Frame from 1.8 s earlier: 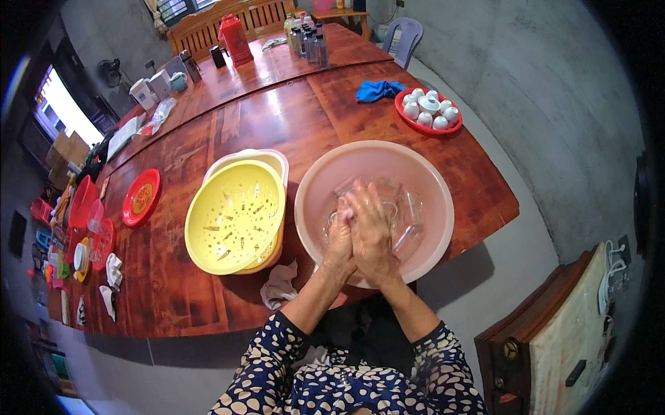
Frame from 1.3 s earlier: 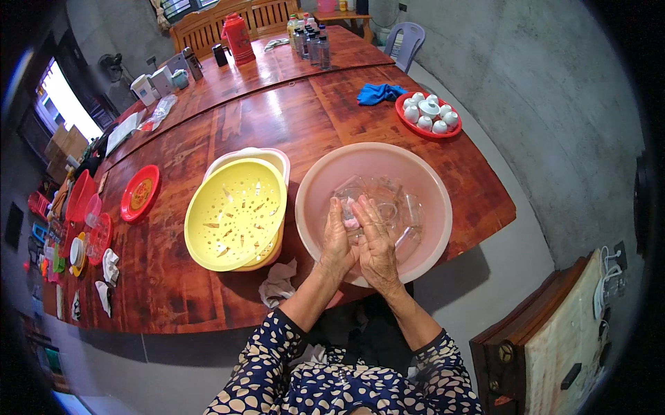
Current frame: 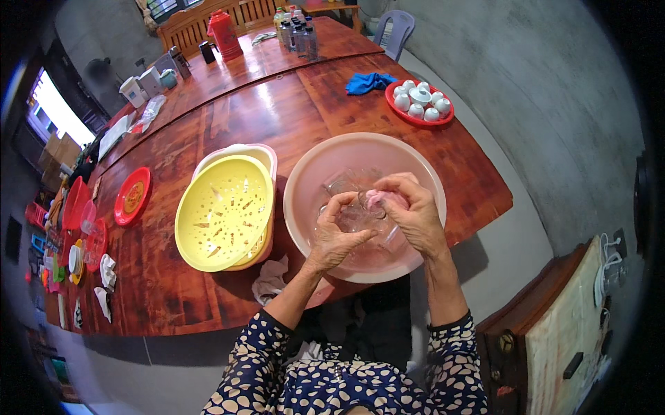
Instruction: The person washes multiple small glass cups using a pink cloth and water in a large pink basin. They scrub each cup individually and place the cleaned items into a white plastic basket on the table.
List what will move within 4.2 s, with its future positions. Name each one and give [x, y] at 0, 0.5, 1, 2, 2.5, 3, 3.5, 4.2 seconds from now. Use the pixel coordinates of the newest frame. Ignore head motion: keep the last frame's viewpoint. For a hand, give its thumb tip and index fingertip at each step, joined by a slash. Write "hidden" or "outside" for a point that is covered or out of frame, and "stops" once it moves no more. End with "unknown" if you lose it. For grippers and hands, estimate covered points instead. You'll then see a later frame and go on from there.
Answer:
small pink cloth: [382, 198] [377, 225] [374, 213] [366, 212] [383, 208] hidden hidden [374, 259]
small clear glass cup: [356, 213] [361, 222] [357, 216] [359, 223] [364, 211] [373, 209] [392, 230] [392, 218]
left hand: [373, 231]/[358, 194] [373, 237]/[367, 201] [371, 231]/[361, 197] [349, 202]/[364, 197] [347, 193]/[358, 188] [383, 220]/[363, 192] [380, 226]/[378, 211] [300, 257]/[271, 221]
right hand: [381, 196]/[379, 185] [382, 221]/[379, 218] [379, 213]/[377, 210] [371, 214]/[374, 203] [383, 217]/[372, 213] [382, 235]/[379, 223] [395, 238]/[392, 204] [393, 232]/[397, 202]

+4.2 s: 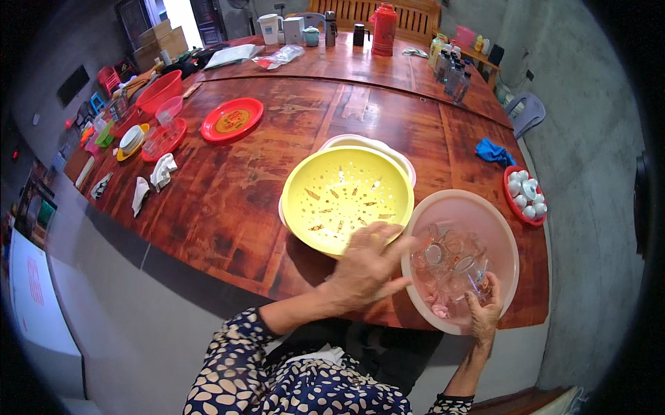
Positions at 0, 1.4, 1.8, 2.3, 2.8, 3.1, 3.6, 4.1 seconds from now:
small pink cloth: [442, 309] [442, 309] [441, 309] [440, 309] [447, 294] [451, 284] [458, 264] [460, 252]
small clear glass cup: [477, 284] [378, 194] [375, 217] [374, 205] stops
yellow plastic colander: [347, 200] [246, 180] [237, 191] [235, 204] [253, 202] stops
left hand: [405, 280]/[409, 239] [199, 205]/[200, 205] [204, 219]/[203, 222] [200, 223]/[199, 227] [406, 266]/[420, 247] [427, 256]/[430, 247] [443, 267]/[439, 238] [449, 258]/[444, 241]
right hand: [467, 296]/[484, 273] [386, 200]/[385, 180] [373, 207]/[371, 196] [450, 303]/[450, 297] [436, 303]/[435, 303] [433, 311]/[429, 308] [460, 276]/[466, 253] [460, 257]/[464, 248]

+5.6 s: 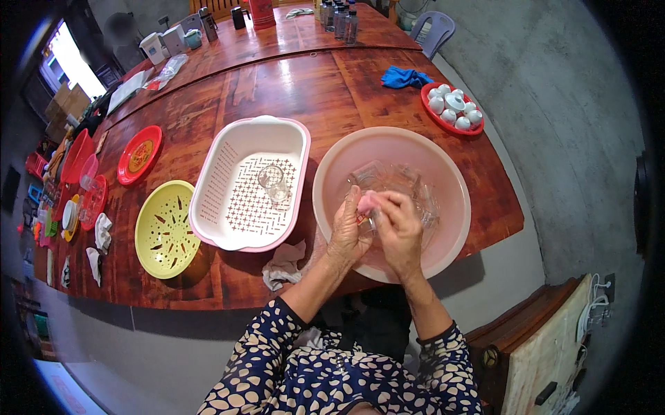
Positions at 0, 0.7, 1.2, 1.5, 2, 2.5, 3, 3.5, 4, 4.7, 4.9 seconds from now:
small pink cloth: [367, 202] [376, 256] [370, 216] [365, 184] [379, 208] [384, 205] [376, 238] [377, 274] [376, 272] [358, 227] [366, 199]
small clear glass cup: [365, 219] [355, 212] [358, 201] [368, 214] [363, 206] [372, 205] [361, 206] [349, 231] [356, 226] [356, 210] [370, 223]
left hand: [349, 186]/[368, 193] [343, 179]/[358, 181] [342, 188]/[371, 192] [349, 185]/[371, 184] [344, 183]/[378, 192] [349, 180]/[373, 179] [349, 181]/[358, 187] [343, 207]/[347, 209] [335, 203]/[352, 206] [341, 196]/[369, 196] [347, 196]/[380, 194]
right hand: [378, 212]/[375, 196] [382, 259]/[386, 254] [363, 221]/[361, 205] [372, 181]/[374, 177] [386, 223]/[386, 213] [392, 214]/[394, 209] [385, 244]/[383, 239] [386, 277]/[388, 278] [379, 272]/[383, 267] [358, 231]/[358, 219] [372, 200]/[369, 191]

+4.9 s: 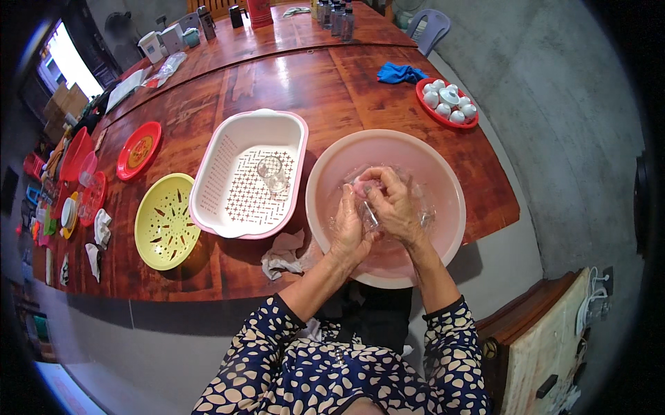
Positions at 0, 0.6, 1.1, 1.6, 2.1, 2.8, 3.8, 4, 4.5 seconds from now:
small pink cloth: [362, 187] [377, 187] [364, 214] [387, 197] [408, 187] [383, 217] [376, 261] [370, 208] [396, 178]
small clear glass cup: [366, 211] [375, 213] [365, 219] [368, 209] [385, 209] [370, 214] [361, 209] [361, 218] [377, 205]
left hand: [342, 185]/[375, 183] [354, 182]/[384, 183] [350, 184]/[375, 190] [346, 180]/[373, 179] [372, 187]/[387, 195] [370, 194]/[365, 198] [349, 183]/[358, 191] [354, 186]/[372, 189] [363, 193]/[368, 189]
right hand: [367, 187]/[364, 178] [387, 185]/[379, 175] [377, 219]/[370, 206] [394, 204]/[390, 194] [407, 197]/[410, 186] [392, 225]/[388, 221] [380, 262]/[372, 253] [378, 218]/[380, 199] [397, 185]/[395, 173]

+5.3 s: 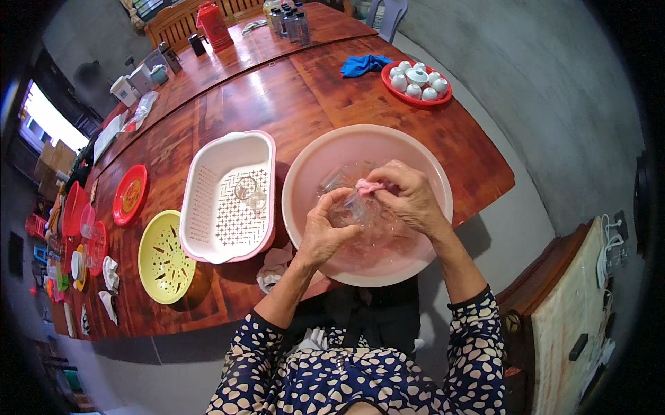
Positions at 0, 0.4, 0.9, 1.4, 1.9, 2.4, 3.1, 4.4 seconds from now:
small pink cloth: [368, 188] [373, 205] [381, 214] [389, 206] [378, 222] [370, 244] [367, 247] hidden
small clear glass cup: [357, 209] [357, 212] [371, 218] [373, 213] [357, 207] [225, 194] [232, 203] [231, 201]
left hand: [361, 228]/[351, 193] [355, 229]/[357, 193] [358, 235]/[368, 203] [373, 232]/[368, 190] [363, 208]/[351, 192] [243, 202]/[225, 183] [246, 213]/[226, 192] [355, 228]/[359, 236]
right hand: [375, 189]/[373, 182] [380, 207]/[372, 206] [387, 206]/[382, 205] [393, 202]/[388, 202] [377, 235]/[380, 233] [376, 246]/[377, 242] [374, 249]/[376, 246] [377, 254]/[376, 251]

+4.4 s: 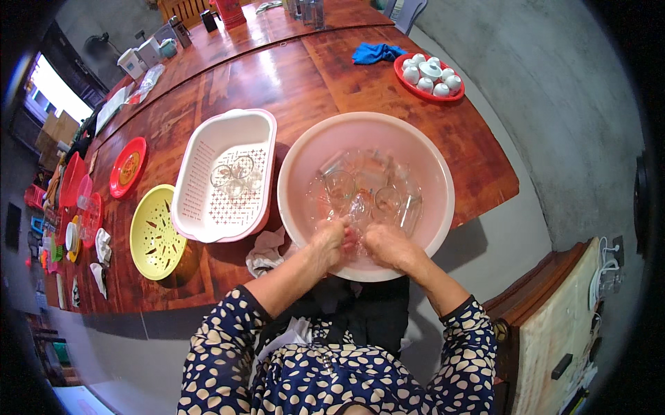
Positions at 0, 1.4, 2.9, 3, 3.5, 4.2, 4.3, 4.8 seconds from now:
small pink cloth: hidden [360, 189] [354, 251] [354, 252] [346, 179] [372, 160] [366, 167] [352, 213]
small ribbed glass cup: [351, 234] [356, 208] [338, 200] [337, 199] [348, 198] [356, 195] [351, 193] [342, 183]
left hand: [350, 218]/[353, 226] [361, 204]/[361, 210] [324, 181]/[336, 176] [325, 180]/[335, 175] [324, 174]/[351, 170] [331, 171]/[351, 169] [324, 169]/[343, 167] [323, 162]/[341, 163]
right hand: [371, 247]/[370, 243] [371, 194]/[361, 179] [357, 242]/[362, 239] [357, 245]/[361, 242] [353, 186]/[349, 168] [371, 167]/[363, 158] [371, 180]/[364, 166] [360, 221]/[357, 212]

